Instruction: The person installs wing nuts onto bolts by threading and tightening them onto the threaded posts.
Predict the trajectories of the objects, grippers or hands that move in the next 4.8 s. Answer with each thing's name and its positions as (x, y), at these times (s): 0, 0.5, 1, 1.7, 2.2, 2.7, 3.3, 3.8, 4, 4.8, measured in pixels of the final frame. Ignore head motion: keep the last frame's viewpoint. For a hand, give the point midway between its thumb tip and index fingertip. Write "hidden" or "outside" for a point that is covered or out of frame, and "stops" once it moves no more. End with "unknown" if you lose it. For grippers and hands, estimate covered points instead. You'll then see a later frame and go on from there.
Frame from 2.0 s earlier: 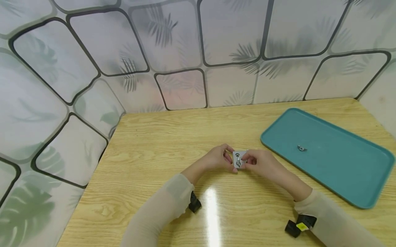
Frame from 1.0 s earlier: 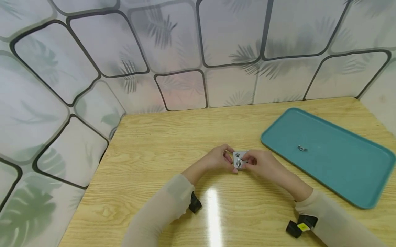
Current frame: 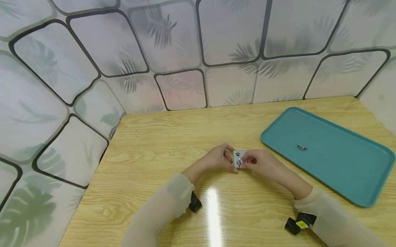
right hand: (242, 164) (238, 161) (242, 165) (240, 164) (243, 163) (252, 155) (274, 146) (291, 144) (299, 144) (302, 148)

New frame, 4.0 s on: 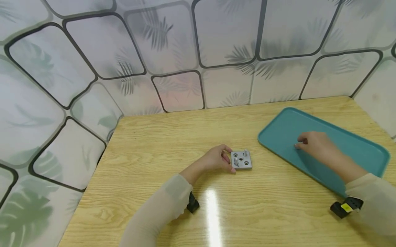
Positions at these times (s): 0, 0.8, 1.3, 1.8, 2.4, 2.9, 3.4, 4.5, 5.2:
silver wing nut: (297, 146) (298, 147) (290, 141) (280, 141) (264, 143) (251, 148) (246, 150) stops
right hand: (295, 144) (299, 148) (291, 143) (282, 143) (266, 144) (253, 146) (247, 149) (251, 154) (248, 153)

